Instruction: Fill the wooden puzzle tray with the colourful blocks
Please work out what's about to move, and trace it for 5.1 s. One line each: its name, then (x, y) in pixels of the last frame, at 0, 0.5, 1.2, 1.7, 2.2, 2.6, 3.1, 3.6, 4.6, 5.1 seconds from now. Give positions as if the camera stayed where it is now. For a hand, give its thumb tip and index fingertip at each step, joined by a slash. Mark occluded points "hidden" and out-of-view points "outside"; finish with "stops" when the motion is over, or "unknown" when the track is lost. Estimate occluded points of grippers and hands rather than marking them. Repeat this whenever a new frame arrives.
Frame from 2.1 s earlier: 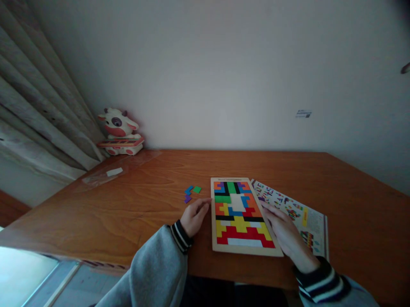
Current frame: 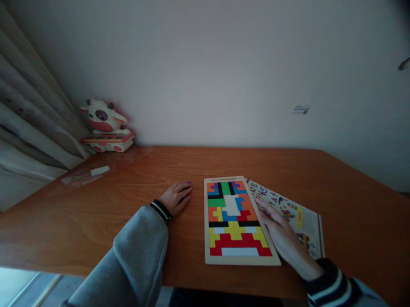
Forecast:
purple T-shaped block: hidden hidden (183, 190) (183, 190) (183, 190) (183, 190) (183, 190) (183, 191) (206, 185) (235, 196)
left hand: (188, 197)/(193, 190) (187, 197)/(192, 187) (209, 216)/(216, 209) (211, 218)/(217, 211) (182, 194)/(187, 187) (172, 196)/(175, 188) (180, 193)/(182, 187) (184, 193)/(186, 189) (206, 187)/(204, 185) (213, 190)/(213, 190)
right hand: (259, 209)/(253, 198) (236, 213)/(231, 201) (230, 212)/(224, 201) (231, 224)/(219, 216) (242, 204)/(238, 200) (247, 198)/(245, 196) (247, 198)/(246, 196) (231, 196)/(230, 192) (222, 188)/(219, 185) (235, 196)/(231, 195)

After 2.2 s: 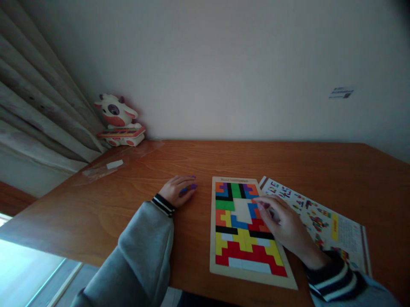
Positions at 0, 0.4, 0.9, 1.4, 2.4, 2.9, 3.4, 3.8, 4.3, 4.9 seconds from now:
purple T-shaped block: (193, 187) (193, 187) (193, 187) (194, 188) (219, 184) (253, 198) (245, 203) (243, 202) (248, 201) (249, 202)
left hand: (193, 191)/(198, 184) (183, 193)/(186, 183) (190, 190)/(193, 184) (194, 190)/(197, 186) (218, 186)/(216, 183) (227, 190)/(226, 189) (232, 198)/(232, 197) (232, 199)/(232, 198) (232, 199)/(232, 198) (188, 189)/(191, 185)
right hand: (260, 207)/(255, 202) (267, 201)/(264, 198) (268, 200)/(265, 197) (248, 197)/(247, 192) (237, 187)/(234, 184) (253, 198)/(247, 195) (244, 204)/(239, 205) (242, 206)/(238, 202) (248, 199)/(243, 192) (250, 191)/(248, 188)

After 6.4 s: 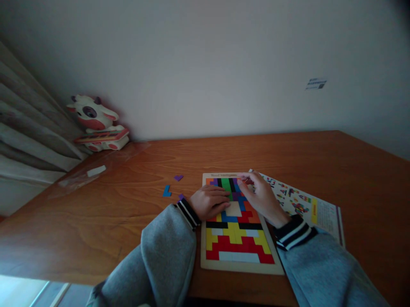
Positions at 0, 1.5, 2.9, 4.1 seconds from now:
blue L-shaped block: (167, 191) hidden (173, 187) (235, 191)
purple T-shaped block: (179, 177) (188, 185) (215, 200) (216, 200)
left hand: (229, 206)/(231, 203) (187, 188)/(188, 185) (173, 192)/(172, 183) (217, 204)/(218, 196)
right hand: (240, 181)/(238, 177) (235, 187)/(232, 182) (241, 179)/(238, 176) (234, 190)/(233, 182)

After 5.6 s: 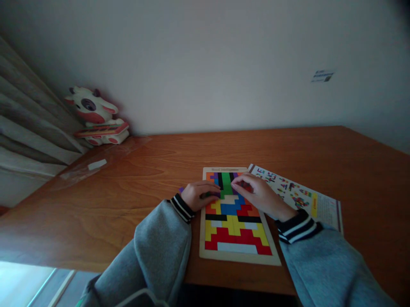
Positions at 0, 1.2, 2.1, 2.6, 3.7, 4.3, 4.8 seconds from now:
purple T-shaped block: (181, 189) (182, 186) (226, 184) (232, 198) stops
left hand: (219, 199)/(222, 194) (188, 193)/(189, 183) (222, 186)/(221, 183) (214, 188)/(216, 183) (181, 235)/(182, 218) stops
right hand: (234, 185)/(232, 186) (238, 181)/(236, 182) (229, 187)/(226, 184) (233, 193)/(231, 190) (257, 220)/(252, 207) (235, 209)/(234, 199) (267, 216)/(262, 207)

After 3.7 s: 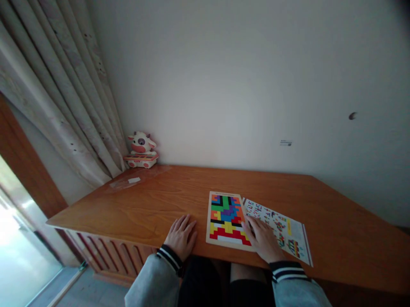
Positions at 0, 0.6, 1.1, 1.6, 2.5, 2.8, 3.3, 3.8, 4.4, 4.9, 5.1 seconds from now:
left hand: (194, 232)/(195, 222) (195, 232)/(196, 222) (194, 230)/(196, 221) (194, 231)/(195, 222) (193, 230)/(194, 221) (192, 231)/(193, 221) (191, 233)/(194, 221) (194, 230)/(195, 221) (216, 251)/(208, 216) (216, 250)/(215, 224) (220, 249)/(217, 222)
right hand: (245, 225)/(242, 219) (231, 217)/(231, 213) (251, 222)/(250, 220) (262, 229)/(258, 230) (258, 231)/(259, 249) (256, 234)/(258, 253) (258, 236)/(256, 249) (258, 238)/(255, 249) (257, 243)/(256, 255) (251, 251)/(260, 240) (256, 244)/(262, 234)

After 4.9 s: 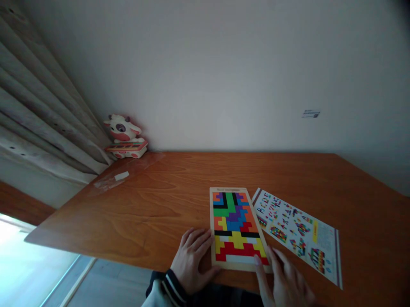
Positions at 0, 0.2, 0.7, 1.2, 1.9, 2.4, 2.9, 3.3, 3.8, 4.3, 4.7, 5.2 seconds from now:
wooden puzzle tray: (236, 226) (241, 224) (242, 208) (211, 211) (190, 205) (181, 203) (225, 202) (255, 211) (221, 206) (248, 200) (256, 196) (236, 205)
green square block: (231, 209) (234, 206) (232, 192) hidden hidden hidden hidden hidden hidden hidden hidden hidden
blue L-shaped block: (239, 221) (243, 218) (237, 202) hidden hidden hidden hidden hidden hidden hidden hidden hidden
bunch of colourful blocks: (236, 227) (241, 225) (241, 209) (230, 203) (218, 196) (218, 196) (218, 196) (199, 204) (185, 203) (182, 202) stops
left hand: (217, 270)/(216, 237) (222, 269)/(218, 233) (207, 237)/(206, 223) (176, 230)/(177, 223) (172, 230)/(172, 219) (164, 227)/(165, 217) (195, 240)/(198, 226) (201, 242)/(190, 212) (187, 227)/(175, 209) (185, 227)/(176, 211) (184, 226)/(177, 211) (190, 237)/(196, 225)
right hand: (259, 264)/(270, 248) (266, 259)/(273, 243) (251, 230)/(256, 210) (194, 238)/(198, 218) (188, 228)/(198, 212) (180, 221)/(194, 207) (240, 224)/(247, 212) (276, 231)/(283, 214) (237, 225)/(240, 212) (262, 224)/(267, 210) (270, 211)/(277, 196) (224, 228)/(216, 215)

